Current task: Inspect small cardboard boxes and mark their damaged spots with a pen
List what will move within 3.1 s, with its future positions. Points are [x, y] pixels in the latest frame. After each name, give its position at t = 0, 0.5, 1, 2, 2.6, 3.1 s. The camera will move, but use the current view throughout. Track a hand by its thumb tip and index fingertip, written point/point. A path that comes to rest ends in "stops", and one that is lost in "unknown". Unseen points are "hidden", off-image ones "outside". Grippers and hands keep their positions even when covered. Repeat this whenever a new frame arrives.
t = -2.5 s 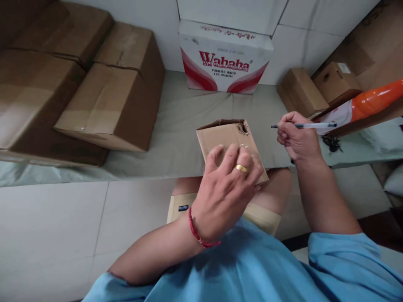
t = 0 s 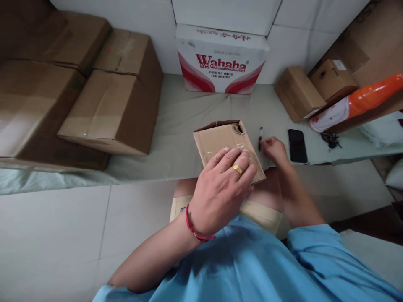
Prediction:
square cardboard box with torn corner: [227, 148] [228, 147] [230, 146] [224, 143] [229, 147] [235, 154]
left hand: [253, 179]/[254, 166] [254, 175]/[254, 159] [253, 176]/[255, 158] [244, 181]/[245, 163] [244, 182]/[233, 160] [196, 186]/[183, 168]
right hand: [263, 142]/[265, 145] [288, 151]/[303, 152] unknown

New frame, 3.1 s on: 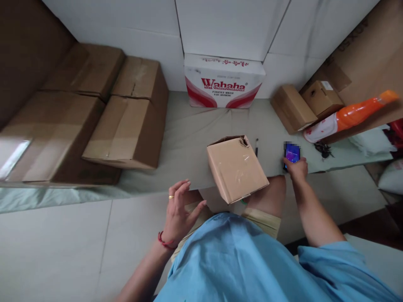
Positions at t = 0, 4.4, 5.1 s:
narrow cardboard box with small hole: [293, 108] [300, 98] [241, 156]
left hand: [204, 198]/[192, 183] [185, 161]/[185, 159] [185, 162]/[185, 159]
right hand: [282, 159]/[297, 158] [311, 118]/[310, 121] [262, 174]/[256, 179]

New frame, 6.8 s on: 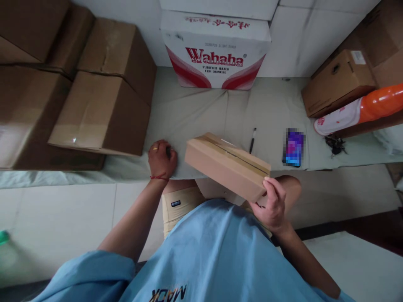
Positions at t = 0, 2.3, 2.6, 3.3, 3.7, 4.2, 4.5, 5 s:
narrow cardboard box with small hole: [228, 166] [211, 163] [216, 164] [226, 167] [225, 166] [226, 161] stops
black and clear pen: [253, 141] [253, 141] [253, 141] [253, 141] [253, 141] [264, 114] [239, 119] [236, 116]
left hand: [172, 150]/[172, 146] [195, 158]/[206, 158] unknown
right hand: [252, 192]/[266, 181] [247, 207]/[256, 200] [253, 185]/[248, 177] [235, 175]/[238, 160] [253, 137]/[258, 141] [269, 107]/[274, 122] [223, 110]/[232, 114] [224, 115]/[224, 126]

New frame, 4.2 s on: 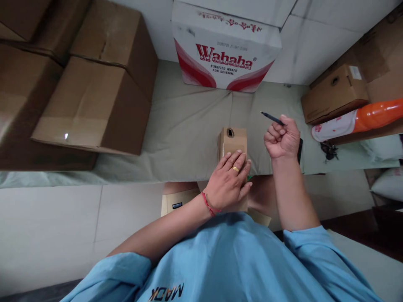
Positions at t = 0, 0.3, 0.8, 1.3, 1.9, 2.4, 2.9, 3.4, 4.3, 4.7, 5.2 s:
narrow cardboard box with small hole: [234, 164] [233, 162] [233, 162] [232, 162] [233, 162] [233, 162] [233, 163] [233, 162] [228, 157] [232, 159] [232, 159]
black and clear pen: [275, 120] [253, 124] [251, 120] [250, 120] [248, 121] [253, 121] [252, 121] [276, 132] [268, 145] stops
black smartphone: [300, 151] [300, 151] [300, 151] [300, 151] [300, 151] [300, 151] [300, 151] [300, 151] [294, 150] [293, 151] [280, 152]
left hand: [252, 183]/[252, 163] [252, 182]/[253, 165] [252, 181]/[252, 169] [252, 180]/[251, 169] [252, 181]/[251, 169] [251, 181]/[250, 169] [251, 181]/[250, 170] [252, 181]/[254, 163] [243, 167]/[247, 164] [243, 176]/[246, 173] [235, 199]/[244, 189]
right hand: [280, 113]/[283, 128] [238, 113]/[244, 117] [236, 118]/[235, 129] [234, 121]/[232, 128] [237, 124]/[237, 133] [241, 121]/[238, 128] [240, 121]/[239, 131] [270, 128]/[269, 129] [286, 155]/[300, 156] [282, 155]/[299, 157] [270, 158]/[284, 151]

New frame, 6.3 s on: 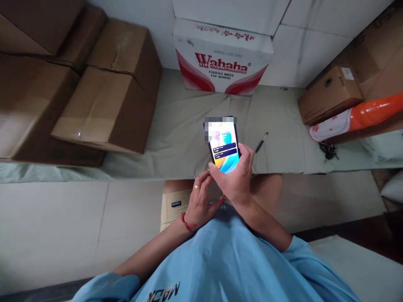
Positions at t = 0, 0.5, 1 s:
narrow cardboard box with small hole: [224, 176] [229, 158] [227, 158]
black smartphone: [223, 146] [266, 145] [292, 153]
left hand: [222, 194]/[216, 174] [220, 195]/[212, 177] [220, 181]/[217, 177]
right hand: [215, 162]/[237, 144] [248, 156]/[272, 145] [281, 158]/[300, 155]

